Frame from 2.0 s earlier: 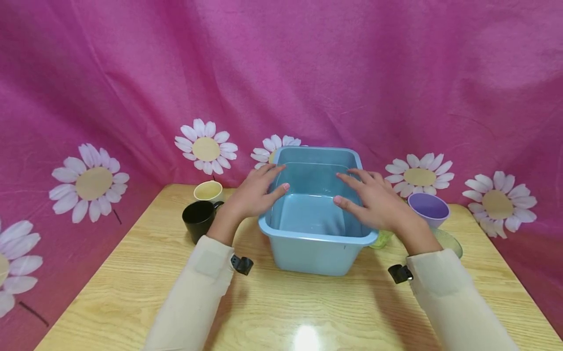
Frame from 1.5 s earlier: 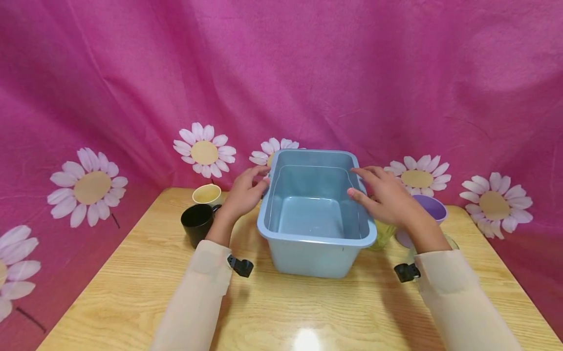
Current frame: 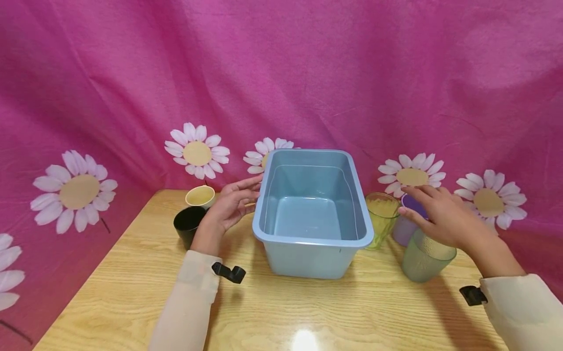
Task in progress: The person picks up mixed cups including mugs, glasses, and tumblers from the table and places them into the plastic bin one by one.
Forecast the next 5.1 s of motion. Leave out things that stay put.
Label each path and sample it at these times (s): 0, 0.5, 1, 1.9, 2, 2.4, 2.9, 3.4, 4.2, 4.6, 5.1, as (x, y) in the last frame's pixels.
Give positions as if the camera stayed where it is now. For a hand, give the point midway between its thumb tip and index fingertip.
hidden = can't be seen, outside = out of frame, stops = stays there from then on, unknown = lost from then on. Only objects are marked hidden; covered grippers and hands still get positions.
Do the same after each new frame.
translucent pale blue tumbler: (427, 256) (427, 256) (427, 256) (421, 257) (420, 258) (419, 258) (421, 258) (424, 259) (429, 248) (431, 235) (431, 219)
right hand: (399, 200) (402, 216) (407, 230) (411, 247) (411, 247) (412, 247) (413, 248) (415, 247) (420, 237) (422, 224) (422, 209)

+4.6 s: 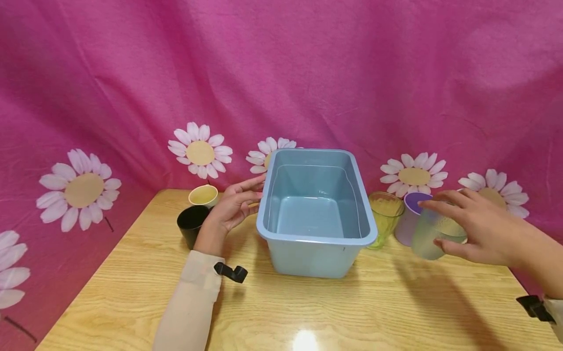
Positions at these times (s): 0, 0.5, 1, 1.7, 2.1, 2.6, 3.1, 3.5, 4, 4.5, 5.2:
translucent pale blue tumbler: (435, 232) (436, 216) (424, 201) (395, 185) (378, 181) (365, 181) (355, 186) (348, 194) (341, 205) (334, 213) (330, 219)
right hand: (425, 223) (426, 208) (413, 193) (384, 176) (367, 174) (354, 174) (344, 178) (339, 187) (331, 201) (327, 211) (325, 221)

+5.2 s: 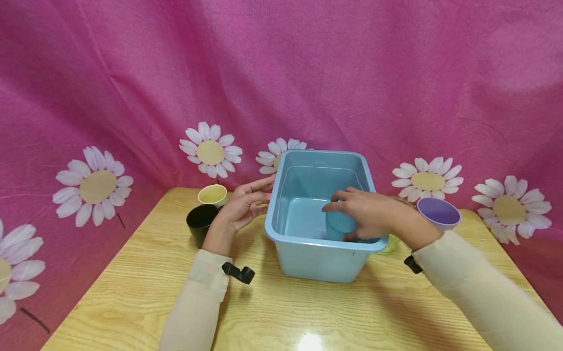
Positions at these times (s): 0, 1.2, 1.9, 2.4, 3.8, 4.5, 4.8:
right hand: (334, 224) (333, 232) (331, 230) (330, 224) (377, 191) (418, 199) (424, 202)

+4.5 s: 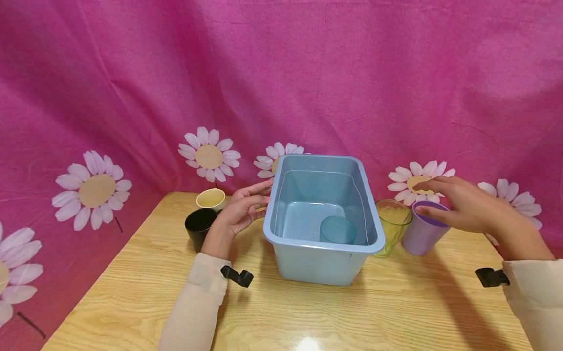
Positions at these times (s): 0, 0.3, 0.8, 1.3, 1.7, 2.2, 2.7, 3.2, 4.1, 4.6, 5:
purple plastic cup: (426, 229) (426, 229) (426, 229) (422, 227) (421, 227) (420, 227) (422, 225) (429, 219) (444, 199) (445, 188) (443, 180)
right hand: (413, 201) (419, 205) (420, 209) (417, 213) (415, 212) (416, 211) (419, 210) (425, 206) (436, 186) (435, 176) (429, 168)

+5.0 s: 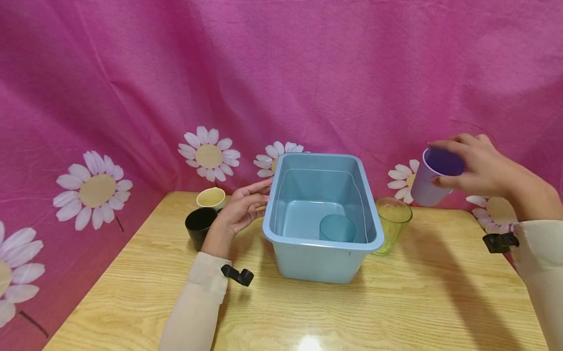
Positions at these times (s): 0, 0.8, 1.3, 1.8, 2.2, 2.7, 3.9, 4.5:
purple plastic cup: (435, 176) (409, 160) (387, 156) (369, 157) (356, 162) (348, 169) (334, 191) (333, 197)
right hand: (428, 166) (401, 152) (380, 148) (361, 151) (348, 156) (339, 163) (328, 185) (327, 191)

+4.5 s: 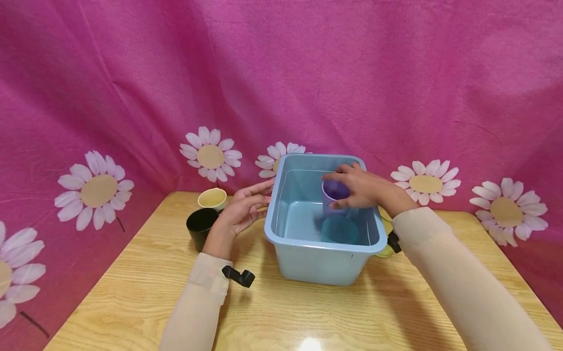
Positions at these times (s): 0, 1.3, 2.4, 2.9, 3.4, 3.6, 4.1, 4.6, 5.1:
right hand: (329, 192) (328, 199) (329, 202) (327, 200) (332, 192) (334, 191) (349, 186) (369, 185) (384, 196)

